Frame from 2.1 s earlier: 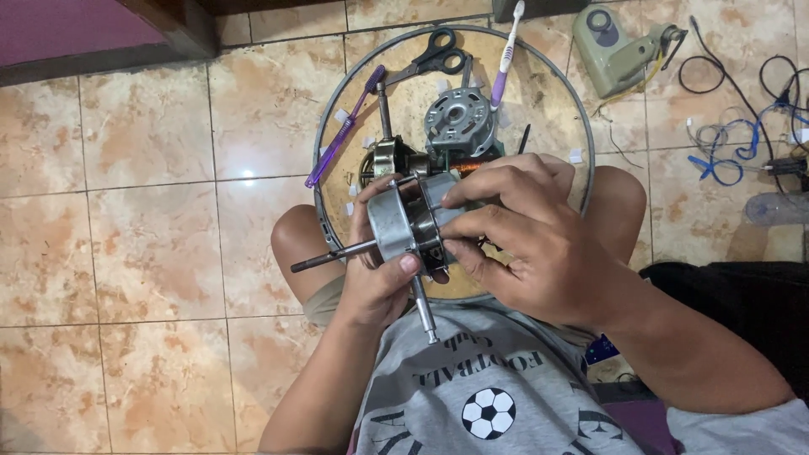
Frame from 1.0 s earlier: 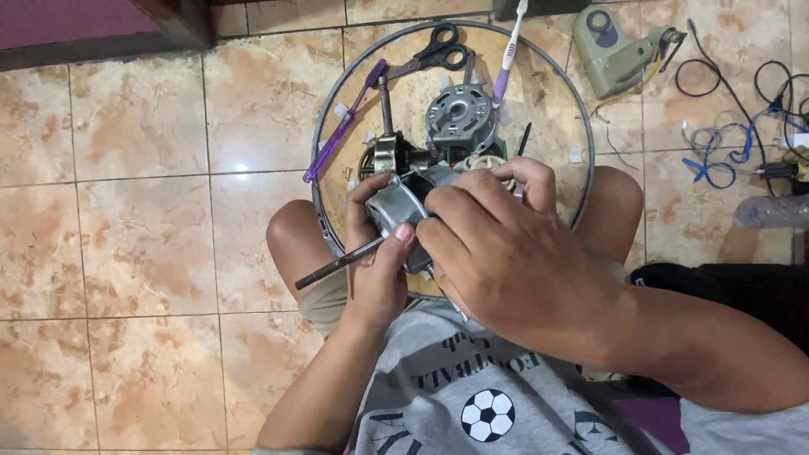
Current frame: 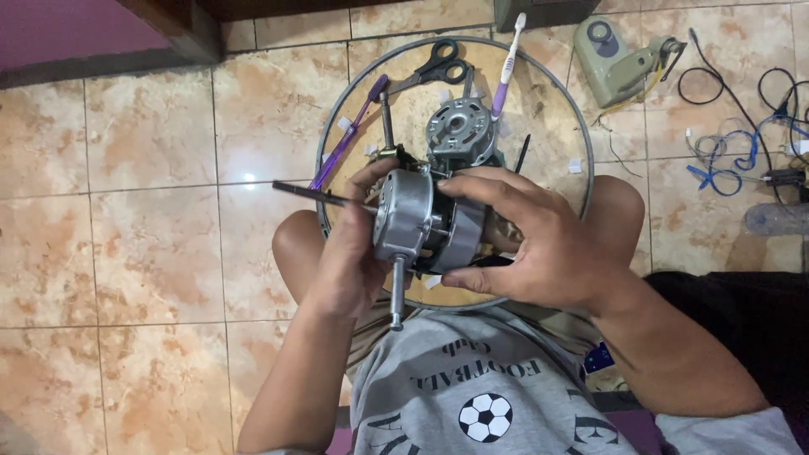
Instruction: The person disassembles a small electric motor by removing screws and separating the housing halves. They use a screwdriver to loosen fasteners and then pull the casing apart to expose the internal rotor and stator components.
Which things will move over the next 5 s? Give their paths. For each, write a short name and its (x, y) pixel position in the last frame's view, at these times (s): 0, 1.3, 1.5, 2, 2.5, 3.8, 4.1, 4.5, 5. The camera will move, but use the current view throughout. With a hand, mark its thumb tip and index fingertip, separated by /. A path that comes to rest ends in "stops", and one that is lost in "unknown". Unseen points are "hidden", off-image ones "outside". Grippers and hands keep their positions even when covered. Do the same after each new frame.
silver electric fan motor: (431, 221) (427, 214) (435, 225) (443, 242) (443, 245) stops
left hand: (349, 205)/(390, 164) (423, 243)/(400, 174) (432, 255)/(419, 176) (436, 274)/(432, 174) (435, 278)/(443, 186) (437, 276)/(440, 188) stops
right hand: (452, 289)/(446, 188) (487, 256)/(477, 214) (470, 235)/(449, 217) (477, 242)/(455, 230) (487, 237)/(461, 233) (476, 246)/(447, 229) (487, 254)/(459, 241) (483, 257)/(454, 241) (479, 248)/(452, 239)

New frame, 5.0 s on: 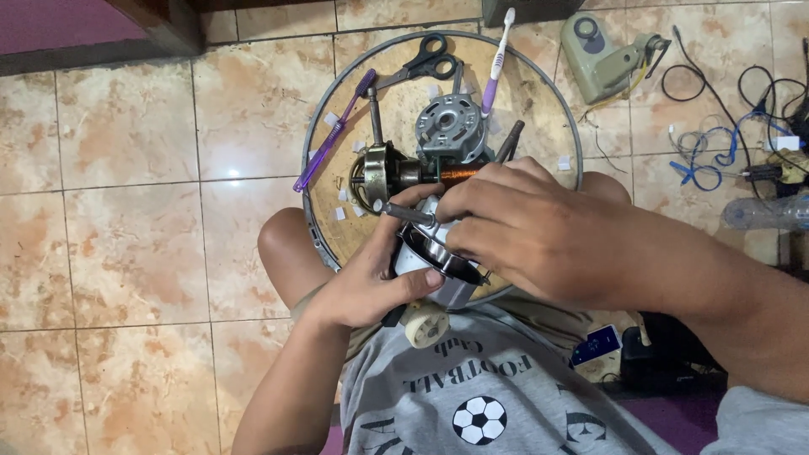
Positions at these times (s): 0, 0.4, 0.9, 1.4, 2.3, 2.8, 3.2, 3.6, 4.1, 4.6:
left hand: (432, 280)/(434, 192) (430, 279)/(431, 195) (426, 277)/(427, 192) (425, 279)/(424, 194) (426, 280)/(424, 194) (424, 281)/(423, 195) (422, 279)/(421, 194) (423, 279)/(422, 194) (420, 282)/(421, 195) (418, 275)/(415, 190)
right hand: (480, 253)/(453, 245) (485, 256)/(456, 243) (476, 254)/(440, 242) (469, 253)/(439, 239) (471, 256)/(448, 244) (468, 257)/(447, 247) (466, 256)/(436, 239) (471, 259)/(444, 245) (473, 256)/(447, 245) (475, 253)/(441, 237)

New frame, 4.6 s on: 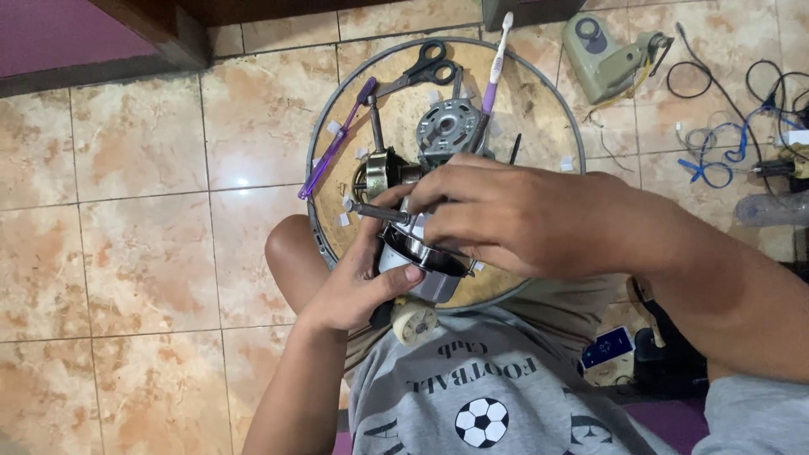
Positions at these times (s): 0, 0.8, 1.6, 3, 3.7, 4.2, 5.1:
silver electric fan motor: (426, 252) (424, 232) (455, 229) (413, 207) (410, 198) (401, 202) (391, 202)
left hand: (413, 276)/(410, 193) (414, 255)/(408, 171) (300, 180)/(420, 168) (391, 224)/(406, 221) (394, 226)/(402, 220) (386, 227)/(391, 214) (381, 234)/(378, 212)
right hand: (466, 253)/(432, 238) (453, 229)/(431, 220) (489, 184)/(463, 172) (443, 227)/(439, 204) (438, 221)/(432, 210) (432, 229)/(434, 207) (429, 234)/(431, 210)

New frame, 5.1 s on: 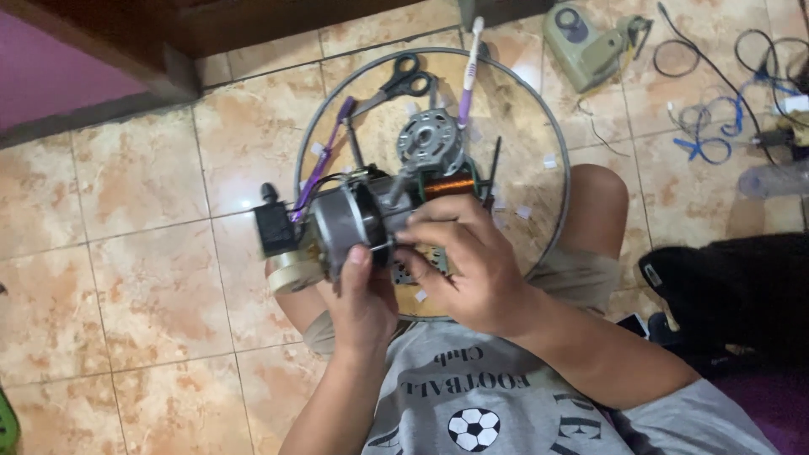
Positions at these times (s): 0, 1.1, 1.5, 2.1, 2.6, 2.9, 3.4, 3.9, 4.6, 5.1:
silver electric fan motor: (365, 220) (359, 230) (360, 231) (362, 228) (364, 226) (355, 229) (352, 235) (359, 234) (371, 227) (377, 230)
dark metal bolt: hidden (375, 250) (376, 251) (376, 247) (379, 245) (368, 253) (360, 258) (366, 255) (385, 248) (381, 253)
small metal nut: hidden hidden hidden hidden (384, 242) (416, 234) (521, 155) (518, 163) (519, 173) (519, 173)
left hand: (361, 250)/(358, 229) (354, 252)/(347, 233) (359, 255)/(355, 233) (358, 249)/(356, 226) (357, 253)/(359, 232) (348, 250)/(349, 230) (339, 262)/(337, 243) (343, 255)/(343, 229) (360, 255)/(359, 239) (370, 270)/(377, 237)
right hand: (401, 251)/(398, 228) (394, 249)/(376, 234) (392, 249)/(381, 236) (392, 249)/(382, 228) (395, 242)/(384, 233) (421, 223)/(417, 213) (531, 174)/(518, 152) (524, 172)/(519, 161) (410, 255)/(401, 240) (406, 261)/(396, 248)

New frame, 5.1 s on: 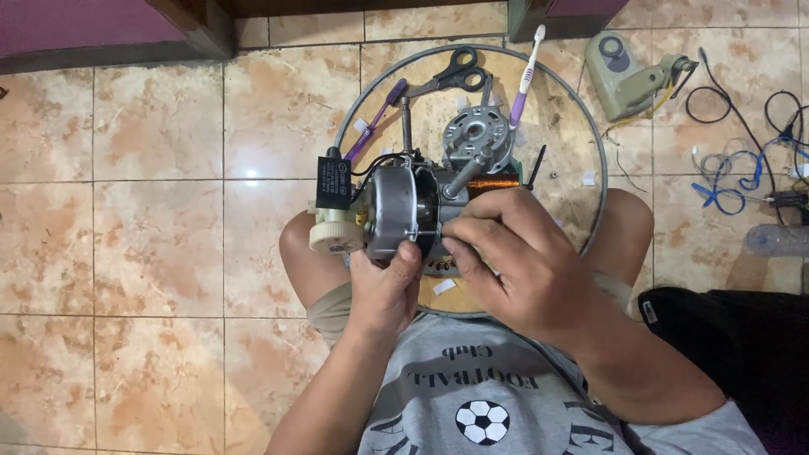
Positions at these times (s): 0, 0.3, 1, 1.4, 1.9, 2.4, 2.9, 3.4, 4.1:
silver electric fan motor: (422, 210) (424, 203) (398, 180) (374, 209) (378, 215) (365, 210) (394, 216) (394, 217) (406, 219)
dark metal bolt: (427, 233) (471, 214) (564, 174) (614, 153) (585, 166) (558, 179) stops
left hand: (407, 250)/(411, 220) (394, 246)/(414, 235) (374, 236)/(388, 215) (341, 237)/(362, 208) (344, 242)/(358, 215) (330, 239)/(349, 209) (366, 247)/(365, 213) (375, 239)/(374, 212) (400, 252)/(386, 223)
right hand: (452, 244)/(448, 229) (424, 254)/(410, 217) (394, 225)/(376, 218) (573, 148)/(579, 137) (534, 177)/(536, 176) (590, 168)/(590, 155) (464, 239)/(448, 222) (455, 237)/(449, 215) (444, 238)/(441, 225)

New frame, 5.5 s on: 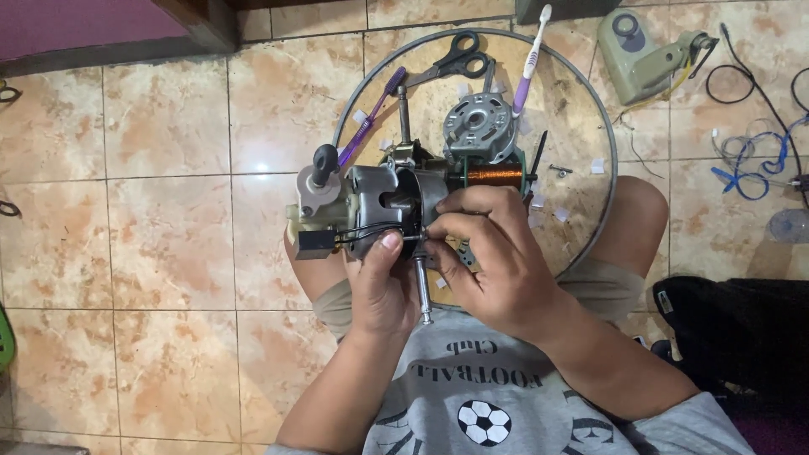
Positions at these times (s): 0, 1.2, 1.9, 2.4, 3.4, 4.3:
left hand: (391, 236)/(383, 212) (393, 234)/(389, 208) (385, 221)/(387, 205) stops

